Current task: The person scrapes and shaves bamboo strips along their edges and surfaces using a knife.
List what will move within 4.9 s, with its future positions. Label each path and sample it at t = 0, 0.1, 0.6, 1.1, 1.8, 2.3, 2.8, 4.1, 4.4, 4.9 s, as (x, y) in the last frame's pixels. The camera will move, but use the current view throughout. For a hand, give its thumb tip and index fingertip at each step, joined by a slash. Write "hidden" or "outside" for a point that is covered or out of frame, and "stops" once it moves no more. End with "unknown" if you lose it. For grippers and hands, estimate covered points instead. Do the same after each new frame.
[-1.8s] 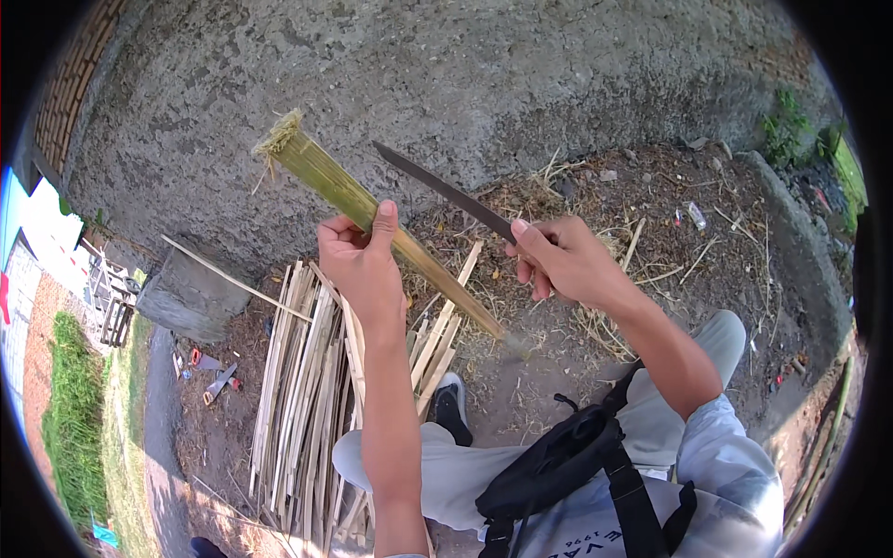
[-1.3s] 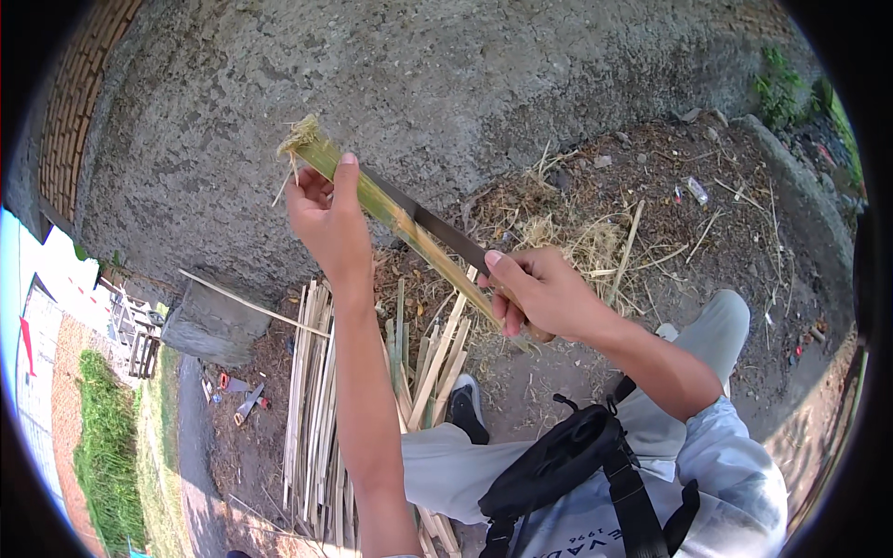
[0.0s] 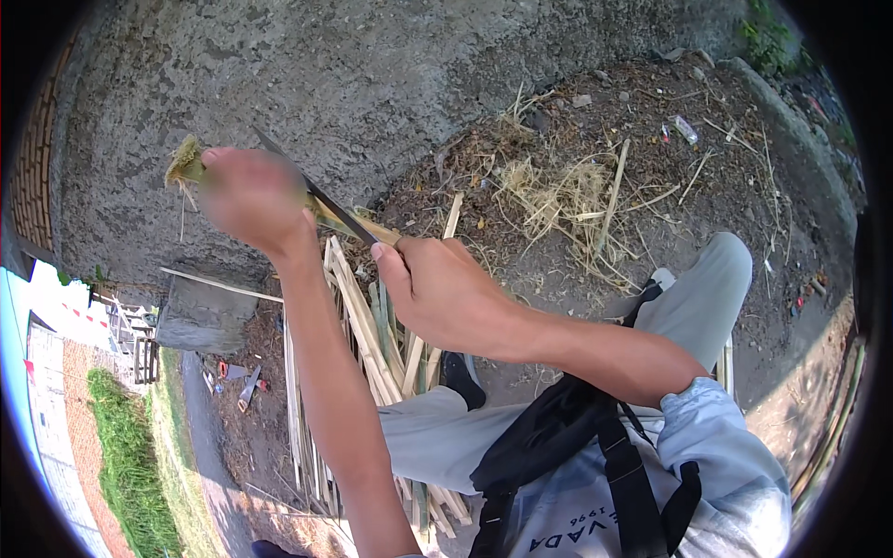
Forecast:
long bamboo strip with frayed end: (342, 220) (340, 224) (348, 230) (347, 238) (347, 232) (337, 227) (338, 251) (347, 259) (348, 265) (352, 289)
long knife with wooden handle: (352, 225) (357, 231) (337, 243) (336, 250) (366, 246) (371, 241) (398, 260) (474, 285) (488, 292) (500, 303)
left hand: (205, 148)/(238, 155) (205, 147)/(237, 153) (192, 165)/(224, 164) (191, 174)/(222, 175) (187, 171)/(220, 162) (188, 171)/(220, 161) (176, 217)/(209, 198) (173, 221)/(203, 204) (166, 222)/(192, 211) (162, 259)/(184, 248)
right hand: (385, 248)/(406, 276) (394, 261)/(413, 286) (371, 277)/(397, 294) (368, 280)/(394, 292) (401, 274)/(425, 301) (386, 253)/(404, 281) (411, 271)/(430, 298) (492, 291)/(506, 311) (500, 300)/(513, 315) (511, 308)/(520, 323)

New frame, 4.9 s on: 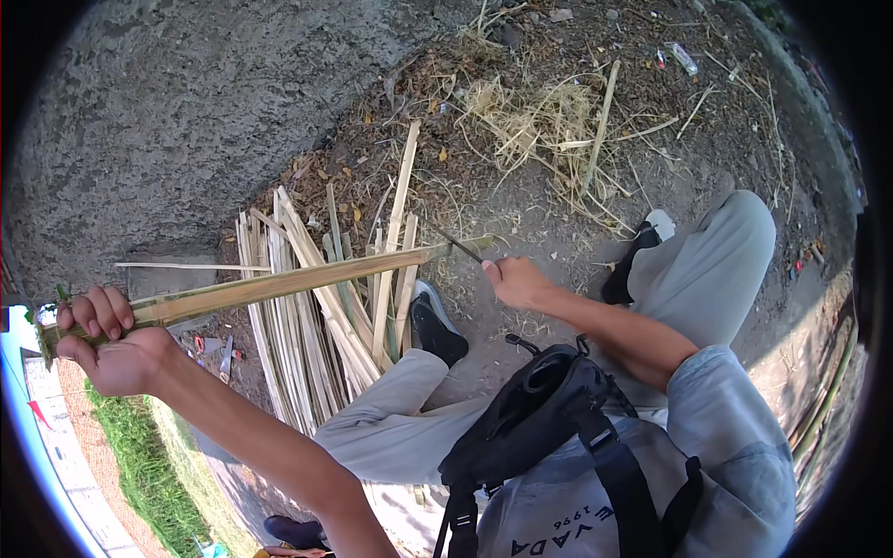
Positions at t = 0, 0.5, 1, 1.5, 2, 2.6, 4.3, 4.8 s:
long bamboo strip with frayed end: (275, 285) (269, 295) (264, 288) (274, 288) (270, 288) (277, 277) (293, 302) (303, 300)
long knife with wooden handle: (472, 254) (456, 258) (466, 259) (458, 248) (395, 262) (458, 248) (448, 263) (461, 264)
left hand: (58, 333)/(72, 309) (54, 357)/(68, 330) (64, 353)/(57, 304) (89, 288)/(112, 300) (70, 311)/(100, 339) (68, 285)/(100, 323) (86, 329)/(118, 374) (97, 317)/(123, 360)
right hand: (485, 261)/(497, 276) (485, 269)/(496, 282) (488, 267)/(500, 281) (480, 261)/(493, 273) (437, 273)/(453, 289) (476, 256)/(486, 266) (472, 284)/(485, 290) (478, 274)/(490, 281)

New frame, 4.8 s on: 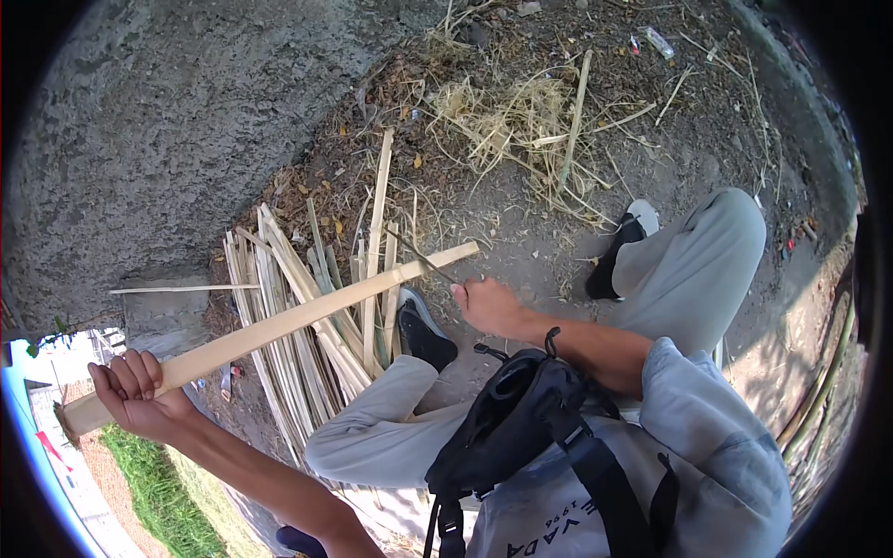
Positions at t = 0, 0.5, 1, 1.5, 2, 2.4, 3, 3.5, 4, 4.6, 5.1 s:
long bamboo strip with frayed end: (279, 325) (270, 337) (276, 325) (277, 331) (277, 334) (274, 334) (263, 337) (261, 324) (258, 343) (254, 352) (259, 330)
long knife with wooden handle: (438, 272) (405, 292) (486, 267) (483, 260) (469, 267) (475, 261) (455, 275) (400, 290) (366, 303) (371, 298) (380, 292)
left hand: (93, 360)/(121, 397) (82, 384)/(115, 418) (84, 364)/(118, 400) (82, 367)/(117, 404) (86, 379)/(123, 414) (91, 375)/(123, 408) (89, 367)/(124, 401) (89, 331)/(110, 346) (88, 364)/(108, 377) (81, 385)/(105, 414) (84, 357)/(114, 368)
right hand: (455, 280)/(469, 286) (446, 295)/(461, 300) (492, 281)/(502, 288) (494, 271)/(506, 283) (481, 276)/(494, 290) (488, 269)/(497, 283) (462, 283)/(474, 295) (426, 304)/(440, 308) (406, 319)/(426, 318) (417, 304)/(431, 306) (407, 303)/(425, 311)

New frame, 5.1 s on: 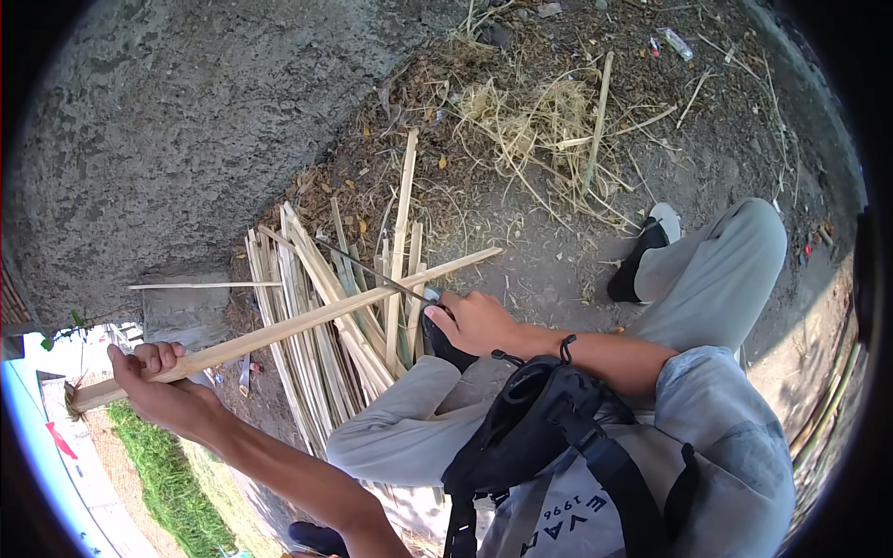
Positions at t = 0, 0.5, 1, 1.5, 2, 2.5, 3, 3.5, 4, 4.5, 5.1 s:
long bamboo strip with frayed end: (290, 326) (283, 318) (287, 312) (289, 326) (288, 316) (282, 318) (304, 321) (344, 340) (346, 335) stops
long knife with wooden handle: (407, 292) (394, 289) (456, 271) (372, 285) (423, 273) (452, 266) (483, 277) (519, 272) (533, 248) (544, 230) (542, 230)
left hand: (111, 350)/(142, 361) (103, 333)/(146, 342) (86, 300)/(135, 298) (90, 347)/(137, 349) (96, 320)/(134, 321) (89, 322)/(129, 328) (112, 342)/(140, 339) (170, 417)/(141, 398) (159, 397)/(146, 390) (154, 430)/(148, 408) (164, 421)/(155, 402)
right hand: (434, 303)/(451, 311) (428, 302)/(445, 304) (463, 282)/(476, 295) (408, 299)/(432, 308) (442, 289)/(460, 300) (471, 279)/(484, 291) (489, 290)/(500, 294) (545, 295)/(559, 291) (546, 281)/(551, 274) (542, 267)/(550, 263) (535, 270)/(549, 265)

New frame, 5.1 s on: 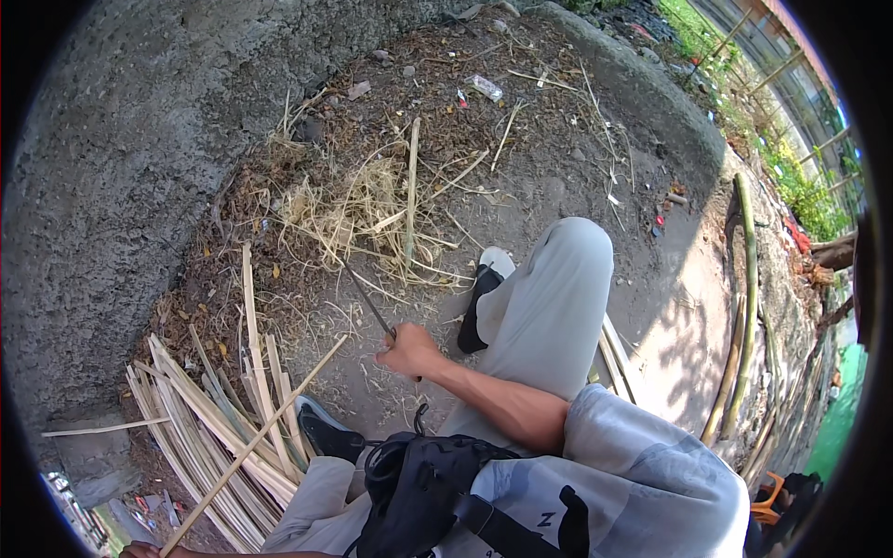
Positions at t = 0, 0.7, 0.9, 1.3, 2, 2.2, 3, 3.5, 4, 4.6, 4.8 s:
long bamboo strip with frayed end: (234, 465) (236, 467) (236, 468) (237, 466) (236, 471) (233, 466) (231, 459) (216, 444) (174, 467) (165, 469) (166, 478)
long knife with wooden handle: (377, 315) (377, 319) (378, 325) (380, 327) (380, 329) (377, 332) (374, 335) (410, 292) (361, 328) (326, 367) (294, 383)
right hand: (381, 354)/(394, 344) (384, 356)/(396, 348) (386, 356)/(396, 349) (386, 359)/(399, 352) (386, 358)/(397, 351) (388, 360)/(397, 353) (381, 353)/(391, 349) (390, 312)/(396, 321) (365, 348)/(389, 353) (329, 377)/(351, 386) (316, 388)/(341, 398)

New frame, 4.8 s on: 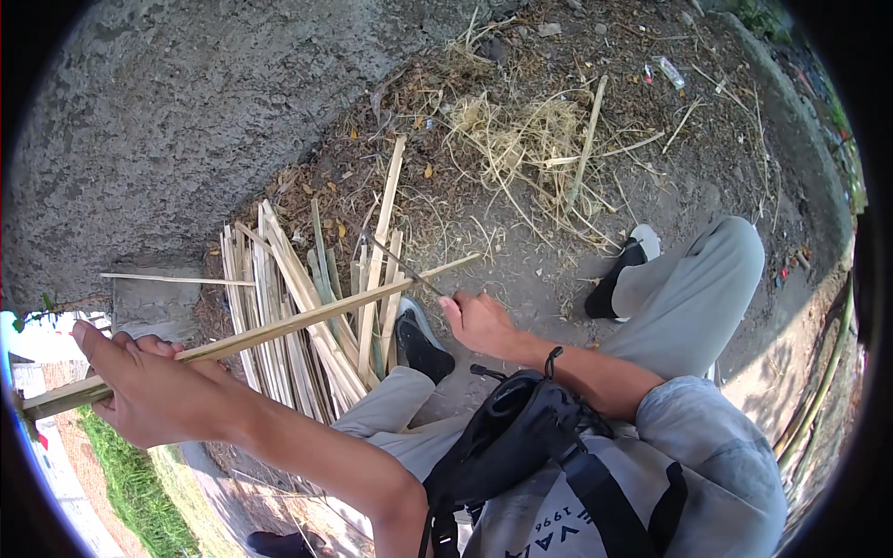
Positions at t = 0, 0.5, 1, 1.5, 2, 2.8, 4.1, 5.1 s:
long bamboo strip with frayed end: (260, 335) (287, 347) (294, 372) (294, 350) (283, 347) (269, 342) (260, 333) (236, 341)
long knife with wooden handle: (423, 282) (437, 282) (407, 291) (453, 280) (437, 296) (465, 294) (504, 284) (503, 282)
left hand: (87, 316)/(111, 334) (100, 377)/(145, 411) (112, 427)/(154, 459) (120, 382)/(145, 406) (110, 375)/(126, 386) (111, 355)/(128, 375) (110, 328)/(128, 351) (112, 336)/(122, 351)
right hand: (447, 294)/(463, 313) (451, 286)/(466, 308) (437, 313)/(458, 327) (473, 288)/(488, 304) (464, 298)/(481, 317) (484, 311)/(498, 326) (512, 292)/(522, 318) (512, 290)/(525, 320)

